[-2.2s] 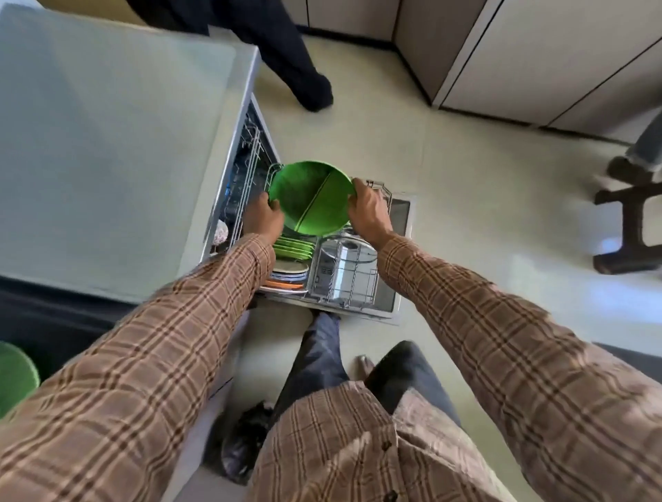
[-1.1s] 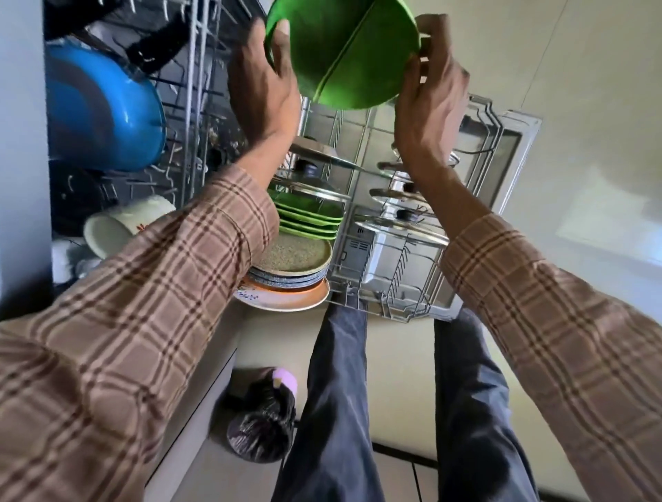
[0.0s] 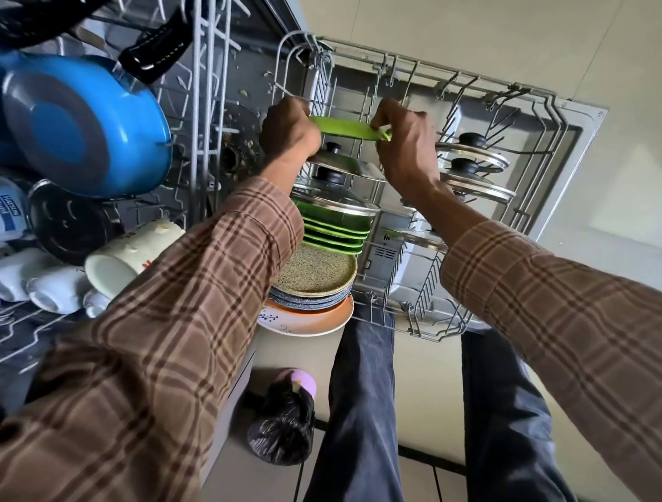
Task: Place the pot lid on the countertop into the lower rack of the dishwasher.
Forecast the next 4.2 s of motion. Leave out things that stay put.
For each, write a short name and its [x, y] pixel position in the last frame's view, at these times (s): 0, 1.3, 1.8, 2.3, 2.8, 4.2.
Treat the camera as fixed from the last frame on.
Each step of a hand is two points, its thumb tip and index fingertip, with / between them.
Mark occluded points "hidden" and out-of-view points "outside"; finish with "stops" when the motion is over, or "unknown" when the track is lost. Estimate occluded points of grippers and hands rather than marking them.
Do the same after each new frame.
left hand: [295, 120]/[305, 103] [406, 385]/[354, 303] unknown
right hand: [386, 124]/[375, 128] [466, 287]/[442, 234] unknown

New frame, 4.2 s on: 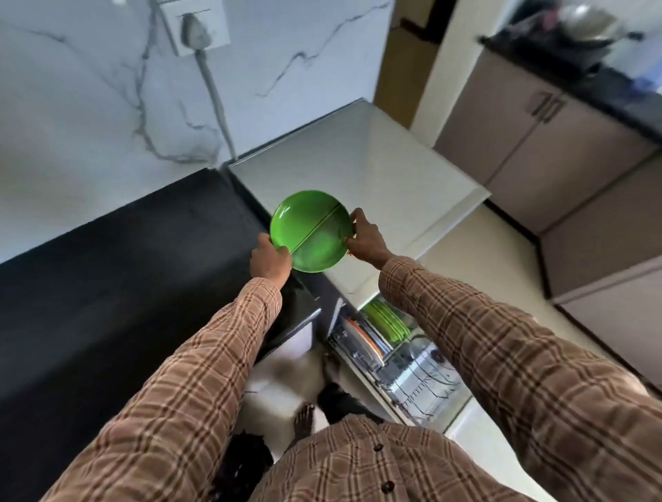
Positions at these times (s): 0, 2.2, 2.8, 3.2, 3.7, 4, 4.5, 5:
green plastic plate: [311, 231] [423, 281] [420, 283] stops
left hand: [278, 252]/[275, 247] [424, 262]/[414, 268] [419, 266]/[407, 267] [415, 271]/[405, 275] [416, 275]/[410, 271] [440, 295]/[436, 281] [427, 306]/[418, 280] [285, 460]/[223, 464]
right hand: [348, 243]/[351, 225] [444, 291]/[440, 291] [433, 291]/[433, 285] [430, 303]/[429, 299] [441, 309]/[438, 301] [457, 299]/[452, 289] [451, 294]/[441, 269] [317, 406]/[265, 379]

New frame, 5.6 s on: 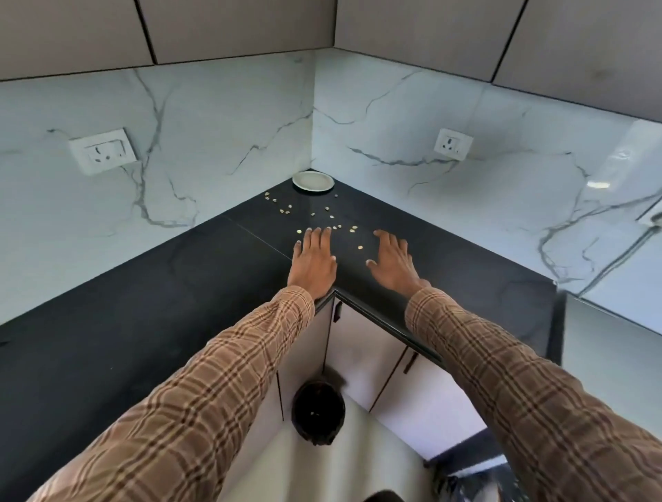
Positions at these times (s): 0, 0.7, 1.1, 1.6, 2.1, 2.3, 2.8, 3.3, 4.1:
white round plate: [312, 181] [312, 181] [312, 181] [313, 178] [305, 182] [309, 194] [377, 223] [535, 313] outside
left hand: [332, 259]/[324, 231] [324, 216]/[315, 201] [315, 200]/[308, 188] [306, 197]/[298, 188] [296, 189]/[288, 189] [294, 193]/[279, 191] [355, 223]/[349, 223] [492, 291]/[486, 290] outside
right hand: [369, 264]/[377, 234] [341, 210]/[343, 209] [328, 196]/[326, 202] [317, 183]/[314, 192] [322, 193]/[320, 196] [334, 197]/[330, 195] [409, 224]/[413, 218] [598, 350]/[606, 346] outside

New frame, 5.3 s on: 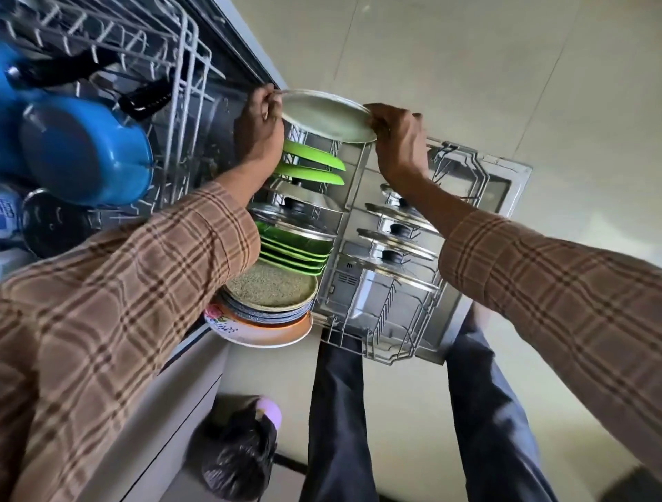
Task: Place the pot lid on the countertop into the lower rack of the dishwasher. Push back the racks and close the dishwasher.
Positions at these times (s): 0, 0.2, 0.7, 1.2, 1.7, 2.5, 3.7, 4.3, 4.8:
white round plate: [326, 115] [307, 115] [306, 119] [325, 133] hidden hidden hidden hidden hidden
lower dishwasher wire rack: [350, 233] [350, 233] [350, 233] [350, 233] [350, 233] [357, 236] [242, 205] [212, 192] [218, 200]
left hand: [277, 94]/[273, 86] [261, 97]/[261, 90] [276, 123]/[281, 102] [384, 250]/[375, 223] [461, 317]/[443, 314] [436, 297]/[434, 296] [286, 247]/[287, 247] [225, 219]/[222, 225] [273, 235]/[234, 238]
right hand: [377, 122]/[370, 131] [356, 124]/[356, 129] [361, 130]/[355, 121] [428, 197]/[414, 195] [500, 271]/[487, 259] [458, 261]/[451, 258] [296, 201]/[304, 203] [230, 179]/[240, 180] [243, 181]/[240, 173]

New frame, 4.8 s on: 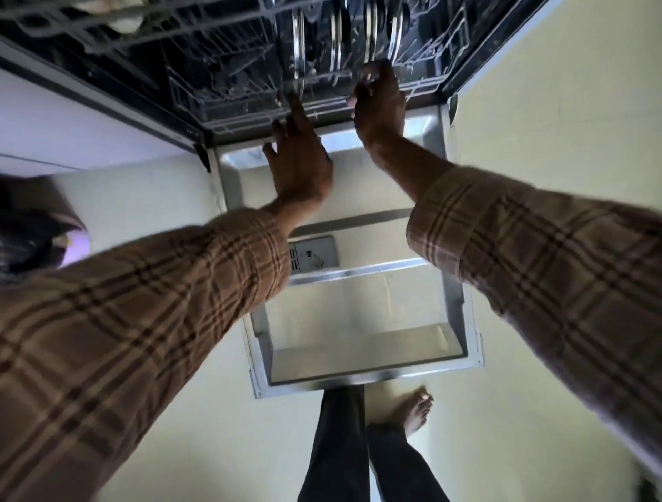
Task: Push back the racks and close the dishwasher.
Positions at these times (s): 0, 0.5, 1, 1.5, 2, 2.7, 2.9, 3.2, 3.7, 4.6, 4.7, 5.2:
dishwasher door: [346, 259] [346, 259] [350, 276] [351, 238] [348, 131] [333, 29] [336, 30] [303, 61] stops
left hand: [311, 150]/[283, 101] [369, 365]/[352, 331] [369, 391]/[349, 356] outside/[358, 398] unknown
right hand: [360, 81]/[365, 73] [411, 360]/[399, 362] [441, 377]/[406, 369] [555, 419]/[472, 387] unknown

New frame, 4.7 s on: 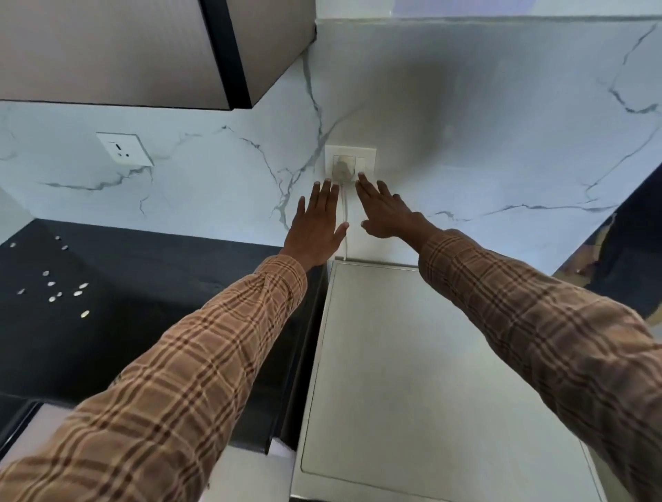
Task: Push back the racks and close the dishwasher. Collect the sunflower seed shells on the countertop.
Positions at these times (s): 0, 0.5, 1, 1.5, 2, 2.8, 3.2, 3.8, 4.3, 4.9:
left hand: [345, 223]/[332, 187] [339, 235]/[338, 202] [353, 367]/[368, 343] outside/[355, 479] outside/[353, 471] outside/[351, 469] outside/[349, 469] outside/[348, 467] [268, 458]/[262, 398] [68, 395]/[33, 365]
right hand: [364, 228]/[361, 185] [364, 242]/[361, 203] [386, 375]/[372, 335] outside/[382, 466] outside/[383, 468] outside/[384, 469] outside/[382, 470] outside/[382, 468] [282, 464]/[281, 404] [82, 386]/[81, 342]

